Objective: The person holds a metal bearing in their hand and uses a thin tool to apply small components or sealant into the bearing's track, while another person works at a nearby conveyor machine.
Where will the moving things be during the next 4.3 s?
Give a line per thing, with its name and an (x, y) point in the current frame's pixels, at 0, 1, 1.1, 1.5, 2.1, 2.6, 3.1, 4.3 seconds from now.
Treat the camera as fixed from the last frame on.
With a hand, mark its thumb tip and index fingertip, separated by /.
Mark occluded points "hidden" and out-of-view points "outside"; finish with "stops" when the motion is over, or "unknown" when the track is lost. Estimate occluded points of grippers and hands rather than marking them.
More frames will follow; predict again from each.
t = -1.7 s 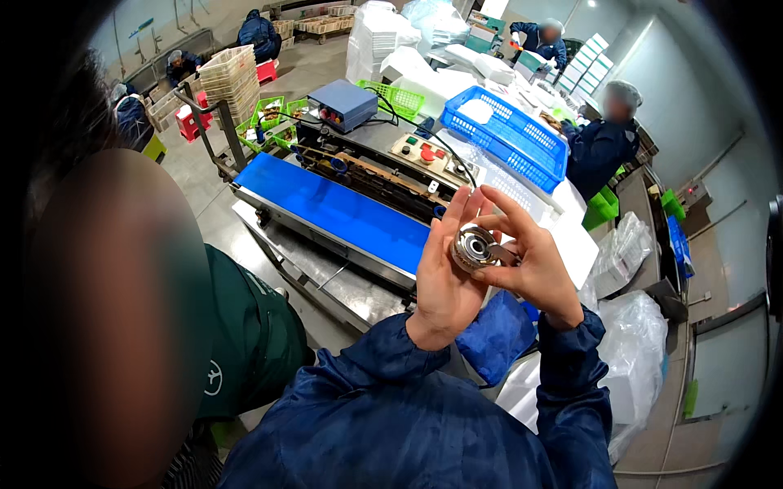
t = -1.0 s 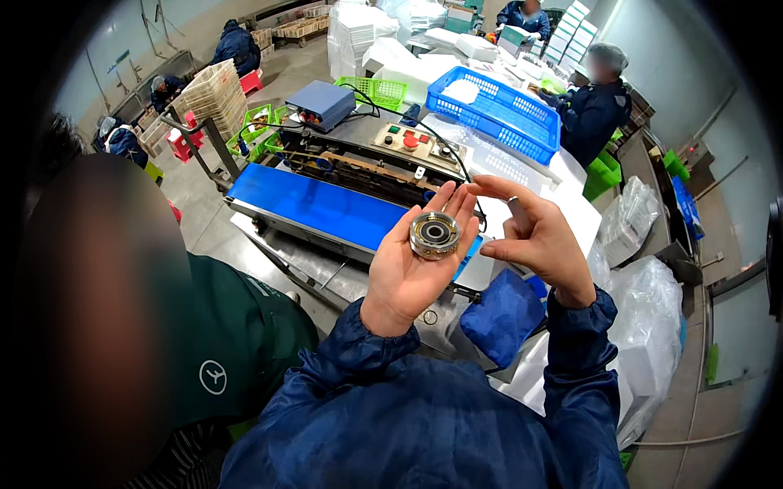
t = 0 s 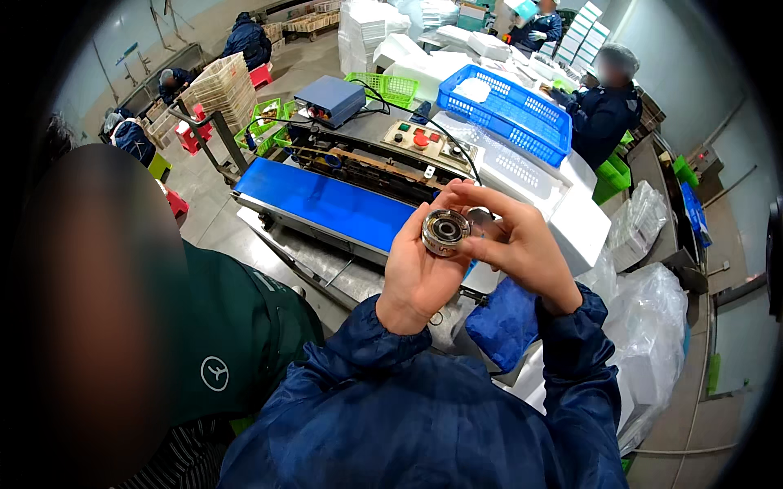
round metal bearing wheel: (445, 232) (459, 233) (461, 231) (458, 211) (448, 226) (450, 233) (446, 233) (464, 269)
metal tweezers: (485, 224) (484, 236) (489, 234) (482, 220) (481, 229) (486, 232) (548, 213) (535, 283)
left hand: (426, 203)/(461, 182) (435, 198)/(477, 188) (429, 195)/(480, 188) (406, 194)/(439, 162) (415, 203)/(448, 186) (418, 209)/(452, 197) (419, 207)/(448, 198) (438, 237)/(475, 228)
right hand: (460, 247)/(458, 190) (468, 258)/(456, 189) (468, 257)/(457, 182) (458, 230)/(481, 153) (461, 253)/(477, 171) (463, 254)/(473, 189) (520, 229)/(511, 188) (503, 295)/(503, 275)

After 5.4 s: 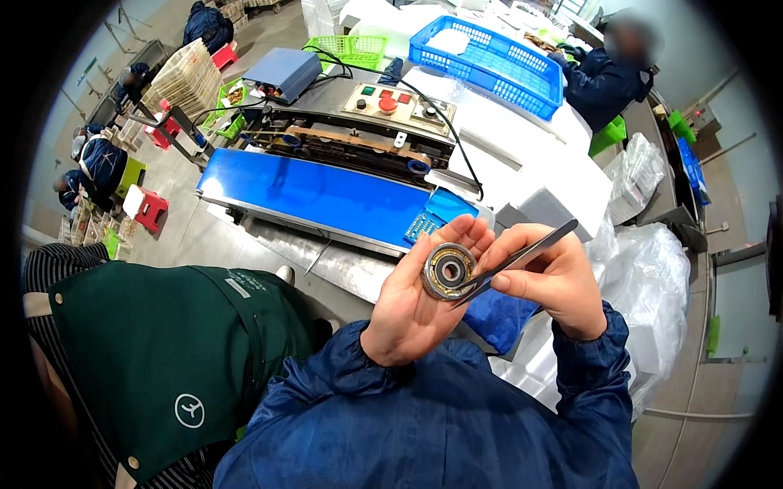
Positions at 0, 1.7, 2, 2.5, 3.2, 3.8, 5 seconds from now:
round metal bearing wheel: (450, 271) hidden (384, 205) (369, 207) (317, 289) (311, 287) (319, 280)
metal tweezers: (516, 262) (439, 249) (436, 245) (497, 224) (439, 231) hidden (498, 347)
small brass type piece: hidden (403, 236) (402, 234) (460, 228) hidden hidden hidden
right hand: (492, 281)/(488, 266) (406, 246)/(418, 231) (406, 239)/(416, 227) (465, 238)/(474, 233) (440, 240)/(447, 239) (434, 240)/(440, 238) (481, 366)/(471, 364)

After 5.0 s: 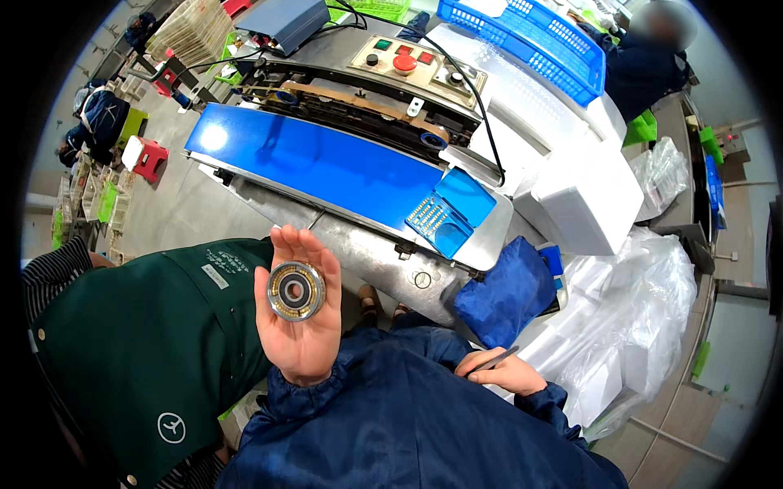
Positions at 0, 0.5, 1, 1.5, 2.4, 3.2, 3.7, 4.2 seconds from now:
round metal bearing wheel: (295, 291) (302, 291) (306, 282) (308, 272) (370, 256) (392, 275) (406, 287) (428, 294)
metal tweezers: (492, 362) (496, 225) (478, 218) (475, 224) (502, 221) (517, 304) (462, 283) (458, 276)
left hand: (257, 270)/(272, 227) (265, 273)/(275, 237) (271, 266)/(281, 230) (276, 257)/(286, 219) (336, 228)/(375, 196) unknown
right hand: (471, 379)/(461, 375) (477, 221)/(476, 217) (456, 215)/(456, 211) (451, 220)/(451, 214) (496, 218)/(490, 215) (482, 280)/(482, 270) (444, 286)/(437, 270) (459, 287)/(448, 269)

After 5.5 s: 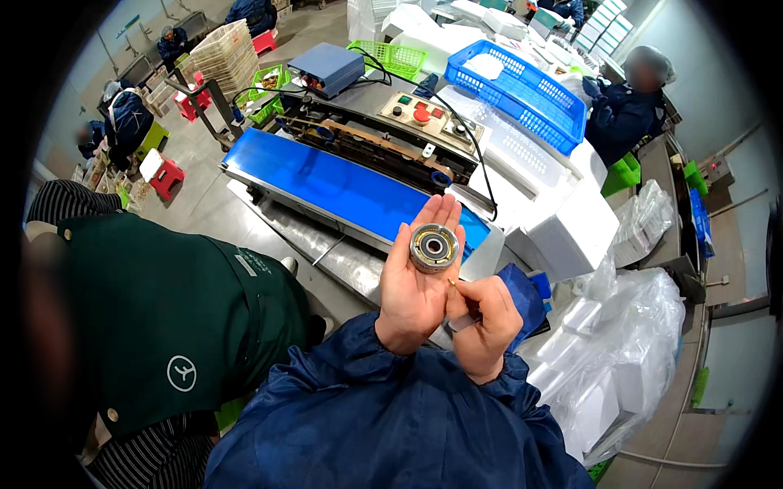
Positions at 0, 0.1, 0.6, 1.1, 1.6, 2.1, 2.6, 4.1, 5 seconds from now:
round metal bearing wheel: (433, 247) (434, 249) (435, 255) (431, 258) (428, 257) (431, 260) (432, 262) hidden (454, 306)
metal tweezers: (465, 319) (461, 319) (456, 318) (447, 317) (441, 316) (458, 303) (525, 284) (521, 322) (519, 332)
small brass type piece: (451, 282) (446, 282) (440, 285) (435, 285) (433, 283) (435, 285) hidden hidden hidden
left hand: (405, 222)/(440, 198) (403, 224)/(438, 201) (401, 231)/(437, 205) (396, 234)/(434, 208) (398, 232)/(431, 207) (402, 234)/(437, 210) (406, 234)/(443, 215) unknown
right hand: (451, 287)/(459, 287) (448, 288)/(455, 286) (443, 291)/(451, 290) (439, 293)/(446, 291) (436, 293)/(443, 292) (435, 293)/(450, 290) (478, 289)/(481, 281) (478, 337)/(482, 322) (473, 345)/(482, 326)

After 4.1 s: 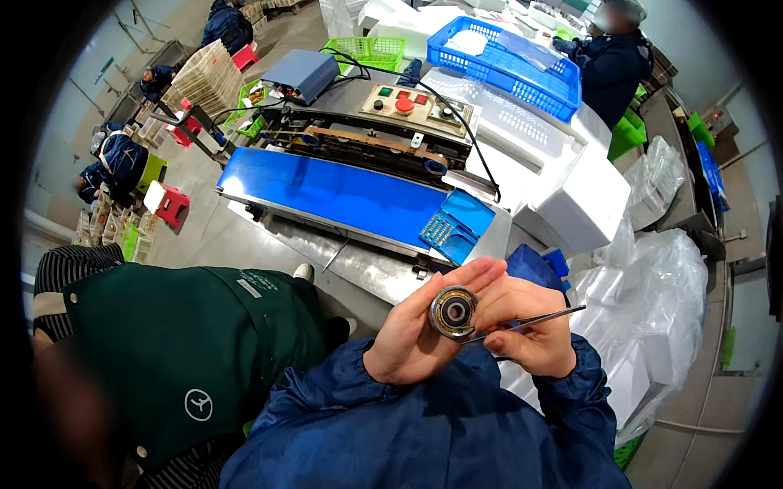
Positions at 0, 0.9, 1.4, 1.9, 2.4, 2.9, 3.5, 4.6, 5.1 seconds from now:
round metal bearing wheel: hidden (454, 308) (458, 302) (462, 295) (463, 293) (459, 290) (459, 298) (454, 309) (441, 274)
metal tweezers: (524, 323) (522, 335) (527, 336) (525, 345) (536, 325) (537, 312) (520, 285) (521, 306) (583, 318)
right hand: (478, 344)/(480, 326) (473, 352)/(481, 332) (475, 352)/(477, 326) (475, 353)/(481, 328) (483, 337)/(487, 313) (487, 327)/(489, 309) (490, 299)/(487, 302) (480, 327)/(481, 318) (551, 295)/(530, 301)

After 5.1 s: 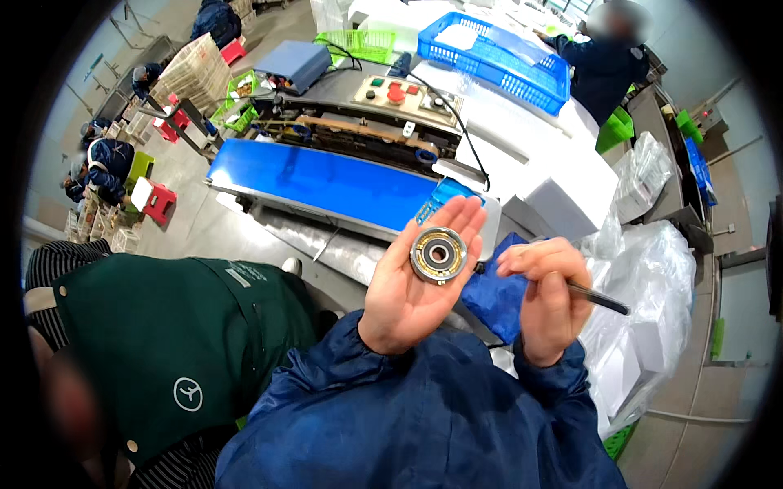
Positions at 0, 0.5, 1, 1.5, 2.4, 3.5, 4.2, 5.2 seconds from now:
round metal bearing wheel: (438, 254) (386, 222) (385, 221) (384, 219) (393, 214) (383, 222) (336, 246) (337, 256)
metal tweezers: (581, 291) (450, 265) (442, 255) (441, 254) (418, 279) (497, 240) (479, 212) (441, 199)
small brass type piece: hidden hidden hidden (411, 240) (401, 255) (451, 240) hidden hidden
small brass type piece: hidden hidden hidden hidden (407, 269) (388, 265) (346, 285) (347, 293)
left hand: (414, 218)/(460, 199) (338, 208)/(367, 157) unknown
right hand: (550, 269)/(528, 276) (417, 257)/(423, 240) (413, 249)/(420, 235) (417, 247)/(423, 235) (417, 272)/(413, 255) (458, 245)/(450, 232) (463, 222)/(463, 224) (436, 213)/(445, 210)

